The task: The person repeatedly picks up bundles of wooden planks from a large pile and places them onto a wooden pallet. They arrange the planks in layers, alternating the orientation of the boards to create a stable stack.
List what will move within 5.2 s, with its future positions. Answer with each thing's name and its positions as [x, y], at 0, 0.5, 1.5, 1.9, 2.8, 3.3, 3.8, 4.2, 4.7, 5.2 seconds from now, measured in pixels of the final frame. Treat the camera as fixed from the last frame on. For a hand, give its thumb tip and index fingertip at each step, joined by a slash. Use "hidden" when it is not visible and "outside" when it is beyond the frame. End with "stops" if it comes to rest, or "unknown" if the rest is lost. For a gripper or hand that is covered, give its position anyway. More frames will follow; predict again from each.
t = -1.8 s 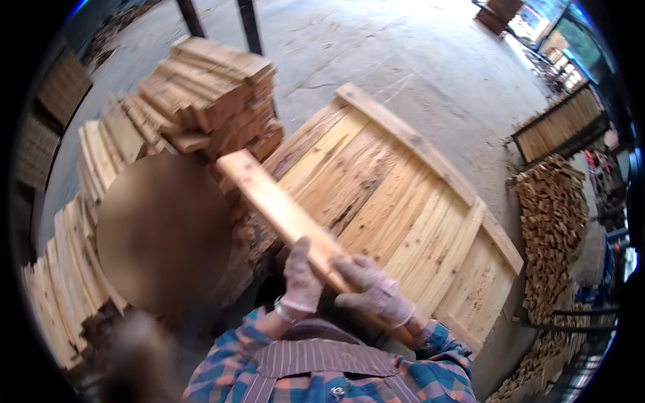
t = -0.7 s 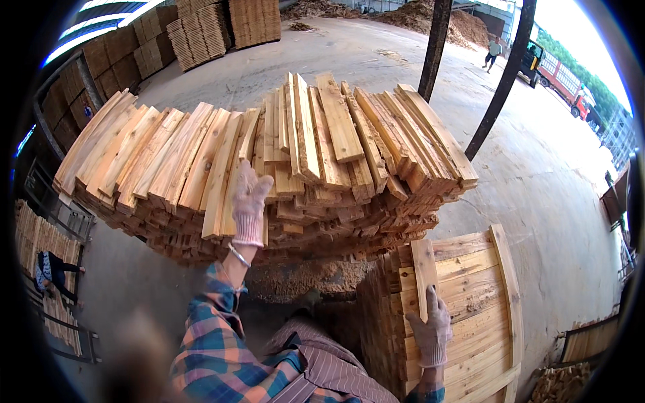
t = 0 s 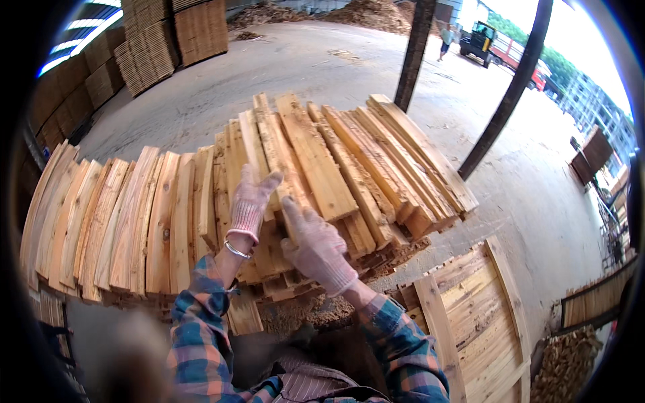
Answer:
bundle of wooden planks: [274, 161] [354, 308] outside outside outside stops
left hand: [279, 182]/[249, 170] [337, 340]/[333, 321] outside outside/[504, 400] [485, 385]/[496, 367] [487, 383]/[499, 367] [487, 387]/[490, 362] [310, 254]/[272, 224] [337, 203]/[286, 176] [295, 169]/[303, 168]
right hand: [289, 244]/[290, 201] [351, 325]/[355, 282] outside outside outside outside [493, 394]/[506, 382] [396, 268]/[395, 253] [380, 229]/[362, 232] [368, 222]/[358, 223]

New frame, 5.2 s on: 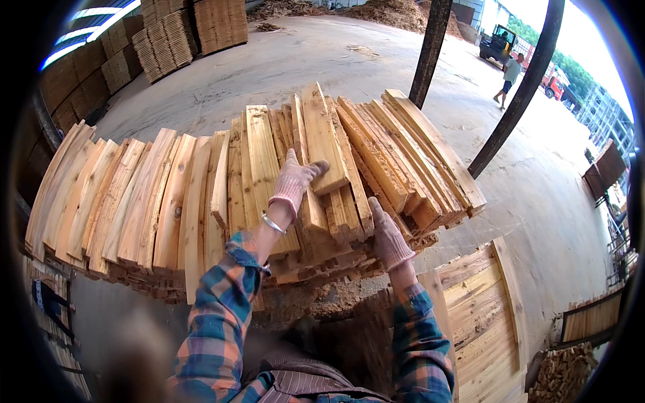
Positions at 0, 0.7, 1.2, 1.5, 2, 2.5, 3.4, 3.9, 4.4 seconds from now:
bundle of wooden planks: [328, 161] [356, 284] [483, 329] [559, 327] [560, 363] [468, 348] [466, 343] [472, 350] [476, 347]
pale wooden plank: hidden hidden hidden hidden hidden hidden outside outside [521, 399]
left hand: [303, 157]/[312, 156] [324, 308]/[331, 296] [430, 345]/[432, 320] [498, 336]/[502, 329] [519, 373]/[520, 366] [467, 315]/[470, 311] [467, 338]/[486, 315] [471, 348]/[491, 327] [474, 352]/[492, 331]
right hand: [371, 210]/[362, 212] [388, 316]/[378, 301] [460, 400]/[492, 329] [506, 401]/[557, 359] [529, 398]/[541, 378] [474, 354]/[468, 356] outside outside [520, 393]/[520, 390]

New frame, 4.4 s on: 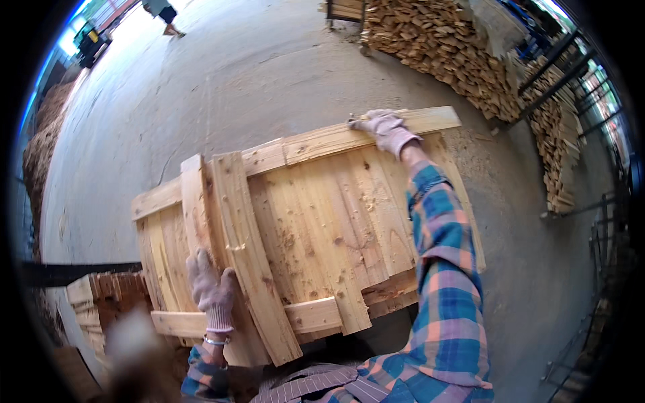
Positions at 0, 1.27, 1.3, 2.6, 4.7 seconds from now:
bundle of wooden planks: [232, 257] [235, 263] [233, 263] [233, 263] [174, 272]
pale wooden plank: [252, 260] [280, 280] [289, 284] [382, 274] [342, 285]
left hand: [229, 272]/[199, 253] [233, 261]/[205, 242] [233, 261]/[204, 242] [213, 335]/[193, 303] [152, 283]/[153, 284]
right hand: [357, 132]/[356, 125] [257, 257]/[266, 205] [266, 261]/[269, 207] [387, 262]/[372, 239] [194, 279]/[203, 251]

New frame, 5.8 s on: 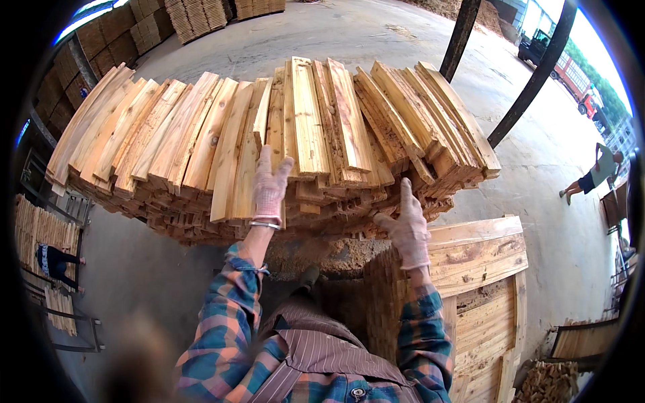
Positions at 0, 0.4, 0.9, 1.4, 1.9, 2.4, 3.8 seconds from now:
bundle of wooden planks: [324, 119] [324, 124] [317, 123] [321, 124] [315, 124] [315, 138] [433, 172]
long pale wooden plank: [308, 116] [311, 119] [301, 118] [306, 109] [300, 116] [293, 131] hidden
left hand: [295, 165]/[261, 148] [310, 162]/[281, 144] [282, 160]/[265, 151] [308, 155]/[283, 138] [291, 157]/[275, 147] [277, 179]/[264, 172] [387, 270]/[394, 248]
right hand: [380, 218]/[412, 178] [373, 176]/[382, 173] [341, 180]/[343, 179] [339, 172]/[335, 175] [334, 175]/[326, 180] [334, 190]/[326, 202] [435, 324]/[506, 273]

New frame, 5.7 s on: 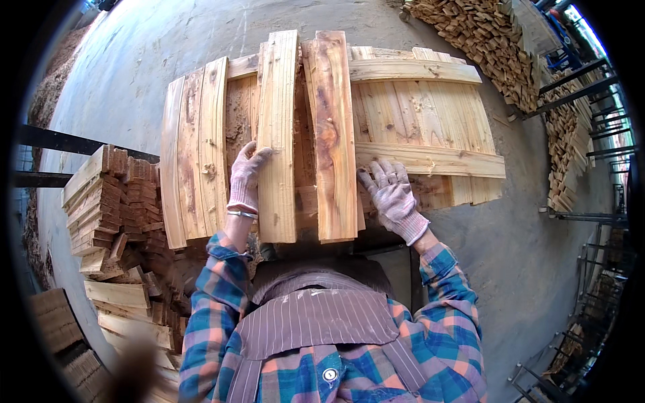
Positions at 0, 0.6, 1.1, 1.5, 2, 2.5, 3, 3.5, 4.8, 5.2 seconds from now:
bundle of wooden planks: [307, 139] [299, 135] [315, 137] [313, 137] [308, 135] [297, 138] [279, 136] [328, 136] [361, 134] [286, 136]
long pale wooden plank: [278, 136] [282, 127] [239, 134] [255, 124] [203, 137] [205, 145] [205, 145] [205, 145] [365, 136] [423, 127]
left hand: [269, 149]/[258, 142] [313, 145]/[270, 121] [260, 160]/[228, 136] [270, 154]/[240, 126] [217, 158]/[193, 145] [176, 161]/[178, 165] [181, 154]/[182, 157] [176, 152]/[177, 160] [373, 134]/[338, 117] [435, 143]/[415, 122]
right hand: [376, 195]/[364, 171] [317, 122]/[344, 78] [382, 128]/[407, 91] [356, 122]/[380, 95] [401, 110]/[401, 94] [399, 113]/[400, 97] [314, 119]/[343, 99] [397, 124]/[409, 104] [394, 109]/[390, 91] [427, 111]/[419, 89]

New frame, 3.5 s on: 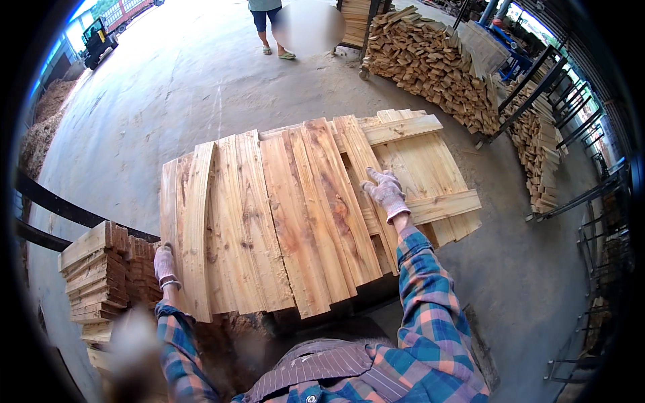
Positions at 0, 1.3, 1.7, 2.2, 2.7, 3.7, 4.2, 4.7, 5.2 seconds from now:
bundle of wooden planks: [307, 214] [335, 205] [273, 221] stops
long pale wooden plank: [198, 230] [336, 209] [386, 188] [401, 182] hidden hidden hidden [362, 209] [362, 209]
bundle of wooden planks: hidden hidden [94, 320] [94, 320] [97, 331] [106, 339] [122, 325] [144, 341] [99, 277]
left hand: [166, 242]/[168, 249] [345, 204]/[313, 195] [400, 196]/[378, 182] [176, 339]/[168, 337] [116, 339]/[129, 324] [128, 354]/[130, 331] [126, 350]/[142, 326] [143, 377]/[148, 355] [160, 346]/[134, 323]
right hand: [364, 187]/[370, 166] [358, 174]/[352, 159] [387, 170]/[376, 152] [372, 159]/[367, 138] [119, 318]/[93, 310] [126, 347]/[107, 340] [133, 346]/[122, 312] [145, 371]/[136, 350] [167, 361]/[120, 297]

